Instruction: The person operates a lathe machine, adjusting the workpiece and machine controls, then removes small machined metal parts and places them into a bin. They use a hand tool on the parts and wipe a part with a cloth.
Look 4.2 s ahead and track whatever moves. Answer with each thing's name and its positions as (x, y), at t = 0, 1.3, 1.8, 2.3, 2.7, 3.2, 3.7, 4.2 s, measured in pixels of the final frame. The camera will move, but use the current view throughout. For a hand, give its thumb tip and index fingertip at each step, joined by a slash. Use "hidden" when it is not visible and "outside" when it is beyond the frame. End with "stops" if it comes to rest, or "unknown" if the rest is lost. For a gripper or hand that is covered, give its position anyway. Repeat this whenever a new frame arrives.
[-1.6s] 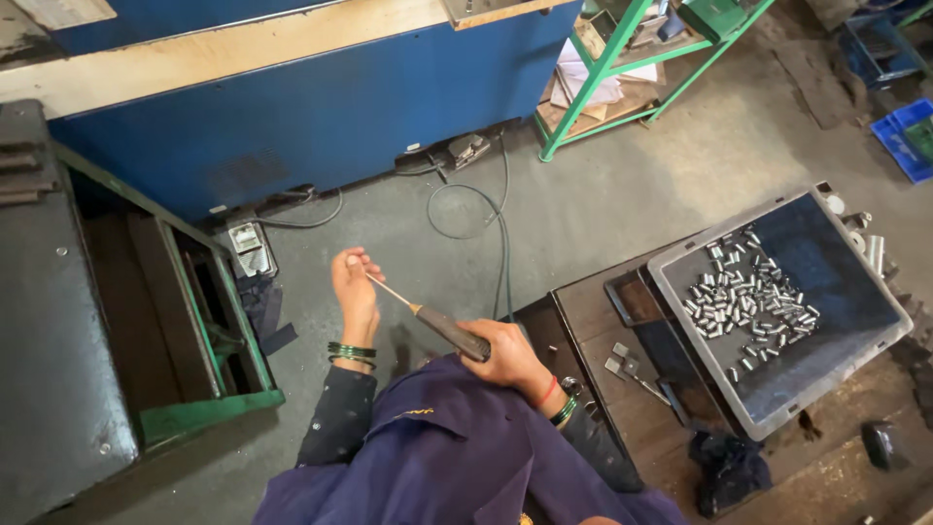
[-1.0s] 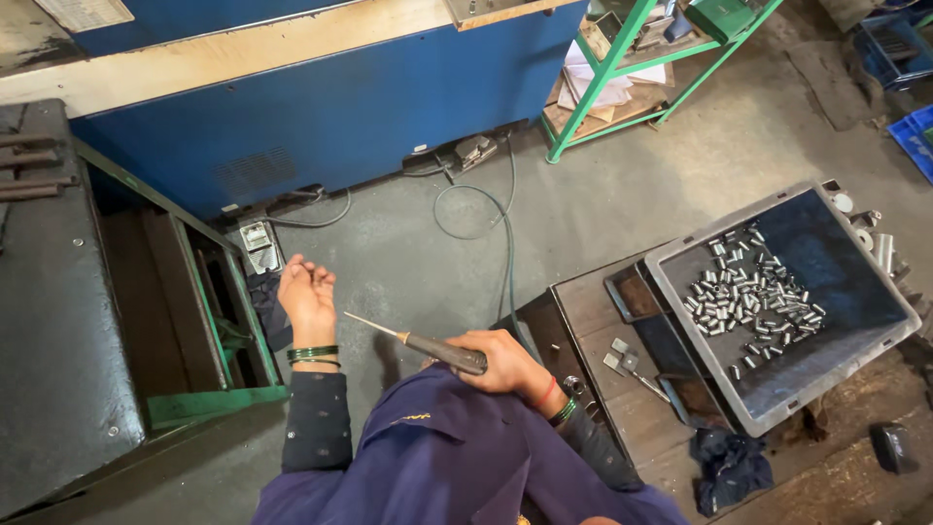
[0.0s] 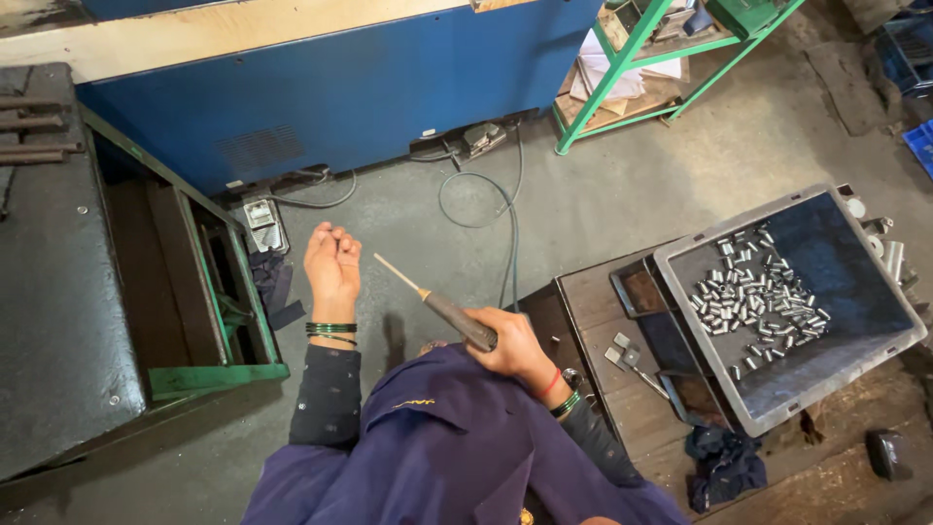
air blow gun with thin nozzle: (455, 318) (452, 326) (452, 323) (451, 323) (453, 325) (708, 283) (727, 341) (726, 338)
small machined metal bushing: hidden (336, 249) (339, 248) (340, 247) (351, 249) (361, 270) (417, 262) (452, 276)
left hand: (330, 229)/(331, 223) (321, 234)/(325, 227) (325, 236)/(329, 227) (325, 234)/(330, 228) (338, 234)/(345, 227) (356, 257)/(356, 249) (423, 259)/(422, 255) (456, 275)/(453, 271)
right hand: (470, 342)/(464, 313) (468, 352)/(459, 323) (467, 351)/(461, 319) (465, 349)/(458, 321) (463, 351)/(460, 324) (660, 295)/(678, 289) (688, 343)/(711, 351) (688, 463)/(713, 466)

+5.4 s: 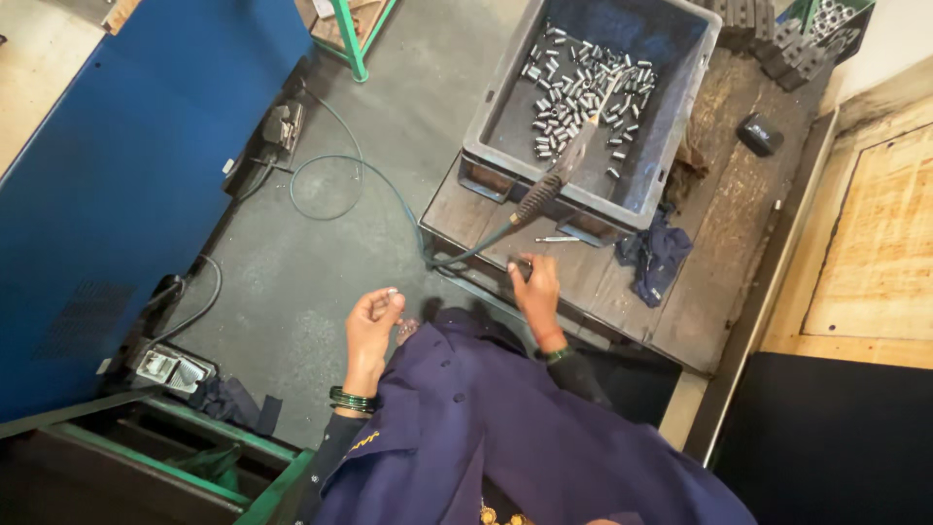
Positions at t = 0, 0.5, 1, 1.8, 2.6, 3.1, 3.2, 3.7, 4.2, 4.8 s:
small machined metal bushing: (391, 298) (436, 293) (435, 295) (380, 286) hidden hidden hidden hidden hidden hidden
flat metal snap gauge: (522, 268) (449, 288) (442, 292) hidden (582, 280) stops
slim metal plug gauge: (557, 239) (557, 239) (557, 239) (557, 239) (572, 241) (515, 289) (496, 281) (414, 298) (399, 299) (392, 282)
left hand: (400, 299)/(395, 292) (448, 302)/(449, 298) (453, 301)/(454, 297) (382, 287)/(382, 278) (385, 288)/(384, 279) (379, 275)/(385, 266) (381, 271)/(391, 259) (377, 258)/(386, 250) (375, 258)/(390, 255) (369, 235)/(389, 234)
right hand: (510, 266)/(522, 257) (453, 273)/(457, 270) (449, 276)/(450, 273) (550, 251)/(558, 249) (550, 230)/(563, 226) (526, 271)/(515, 271) (506, 278)/(493, 282) (435, 295)/(431, 287) (438, 296)/(424, 303) (439, 270)/(426, 287)

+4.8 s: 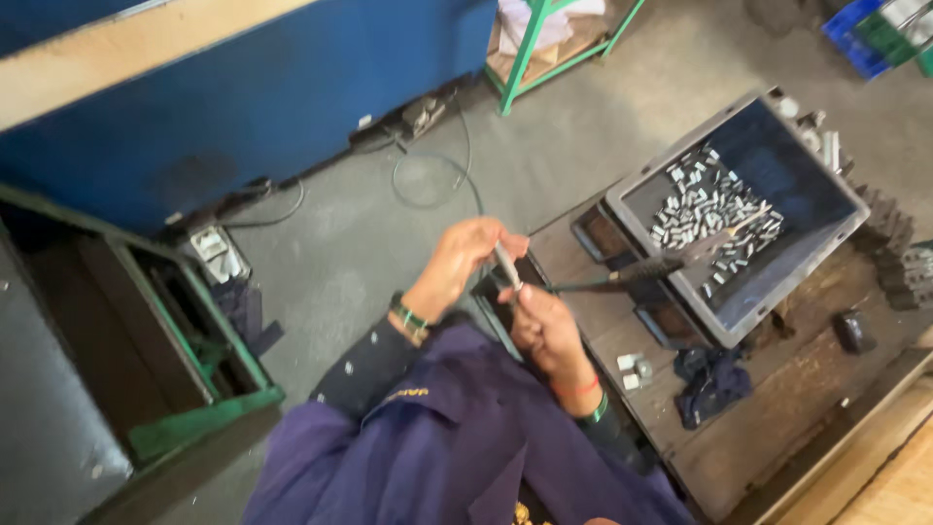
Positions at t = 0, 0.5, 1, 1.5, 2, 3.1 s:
slim metal plug gauge: (510, 271) (529, 248) (532, 249) (568, 267) (596, 335) hidden
left hand: (491, 229)/(504, 239) (519, 200)/(528, 212) (517, 198)/(532, 210) (548, 209)/(561, 221) (583, 233)/(589, 232) (274, 143)/(275, 137)
right hand: (526, 291)/(505, 300) (542, 269)/(521, 275) (539, 276)/(524, 277) (567, 297)/(552, 296) (587, 335)/(594, 341) (526, 282)/(540, 282)

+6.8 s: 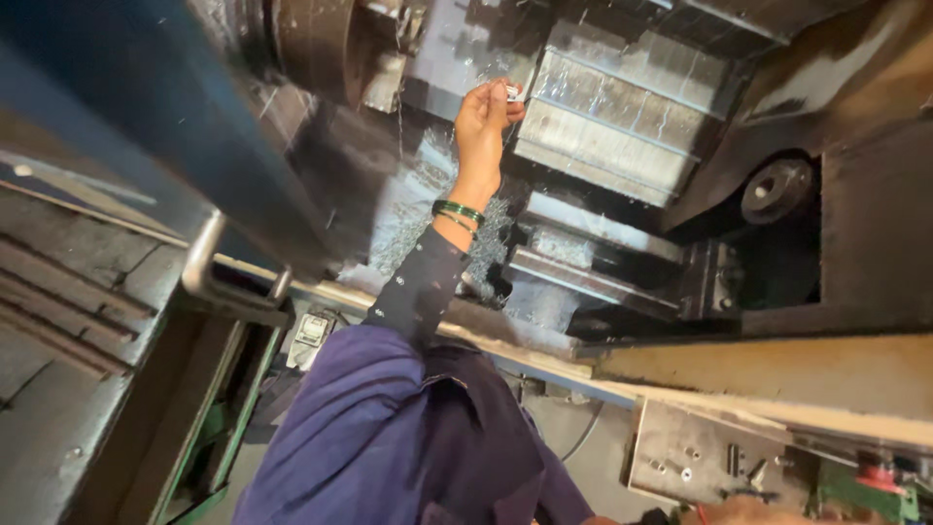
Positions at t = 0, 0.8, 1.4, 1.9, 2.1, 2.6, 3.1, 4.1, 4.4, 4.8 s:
small machined metal bushing: (513, 93) (454, 210) (442, 227) (444, 215) (438, 217) (155, 226) hidden hidden hidden hidden
blue sliding lathe door: (131, 124) (131, 124) (131, 124) (131, 124) (131, 124) (168, 143) (159, 147) (111, 144) (113, 149) (114, 152)
dark metal blank: hidden (724, 504) (688, 486) (664, 446) (650, 423) (518, 243) (413, 102) (429, 34) stops
left hand: (496, 90)/(504, 87) (439, 209)/(466, 198) (421, 223)/(451, 219) (419, 213)/(449, 204) (442, 218)/(446, 199) (154, 217)/(143, 196) (165, 205)/(165, 208) (103, 205)/(115, 197) stops
right hand: (848, 516)/(875, 506) (726, 519)/(736, 504) (694, 495)/(701, 479) (676, 456)/(680, 442) (661, 432)/(665, 419) (534, 299)/(537, 288) (421, 97)/(413, 97) (442, 26)/(426, 30) (433, 25)/(422, 27) (436, 22)/(421, 39)

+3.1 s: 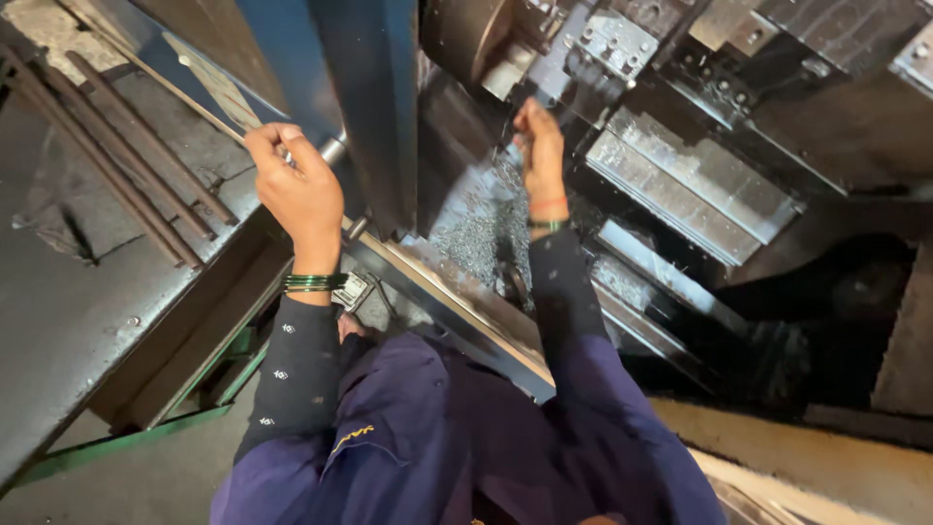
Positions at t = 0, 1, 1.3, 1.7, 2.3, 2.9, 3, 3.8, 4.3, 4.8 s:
blue sliding lathe door: (292, 80) (253, 66) (254, 71) (253, 73) (249, 77) (273, 103) (323, 86) (581, 242) (593, 261) (560, 295)
dark metal blank: (525, 102) (560, 43) (557, 35) (558, 39) (554, 37) hidden hidden hidden hidden hidden
left hand: (289, 129)/(287, 132) (239, 115)/(250, 111) (239, 114)/(252, 110) (238, 115)/(250, 110) (239, 114)/(248, 108) (264, 76)/(275, 97) (290, 116)/(301, 132) (689, 471)/(683, 452) (717, 434)/(714, 422) (664, 394)/(649, 379)
right hand: (534, 99)/(525, 98) (576, 38)/(558, 39) (568, 34)/(555, 34) (570, 33)/(550, 46) (565, 27)/(549, 37) (603, 331)/(619, 318) (675, 449)/(688, 440) outside outside outside

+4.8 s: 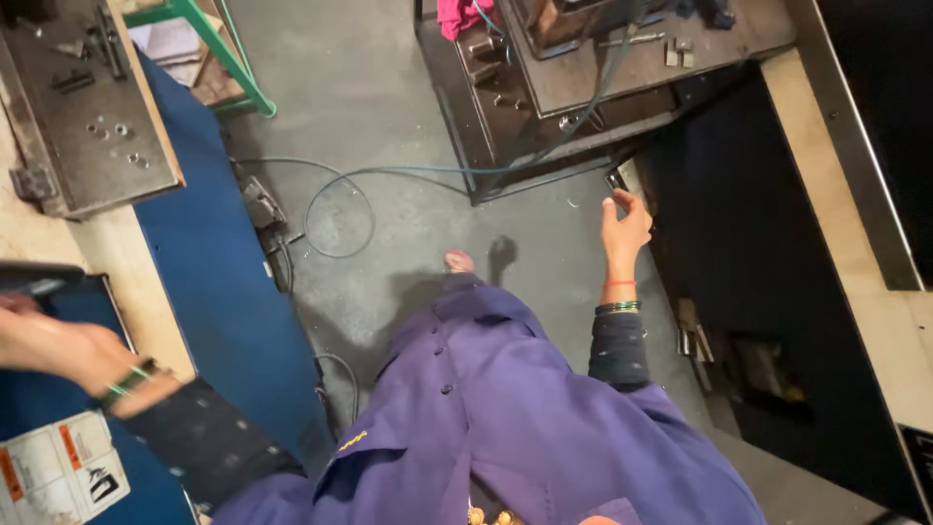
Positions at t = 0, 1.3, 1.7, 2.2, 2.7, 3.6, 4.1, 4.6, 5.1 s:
air blow gun with thin nozzle: hidden (469, 130) (455, 137) (447, 139) (454, 135) (465, 133) (470, 118) (472, 111) outside
small machined metal bushing: hidden (319, 168) (307, 162) (302, 168) (300, 172) (303, 171) (303, 169) (304, 156) (367, 151)
left hand: outside (305, 157)/(300, 149) (284, 154)/(283, 148) (287, 158)/(279, 158) (282, 165)/(274, 158) (277, 164)/(279, 154) (280, 162)/(277, 150) (278, 149)/(279, 138) (360, 138)/(352, 133)
right hand: (607, 203)/(617, 194) (497, 148)/(489, 124) (485, 151)/(478, 129) (478, 151)/(469, 125) (485, 149)/(475, 120) (492, 143)/(484, 118) (494, 134)/(489, 109) (494, 125)/(491, 102) outside

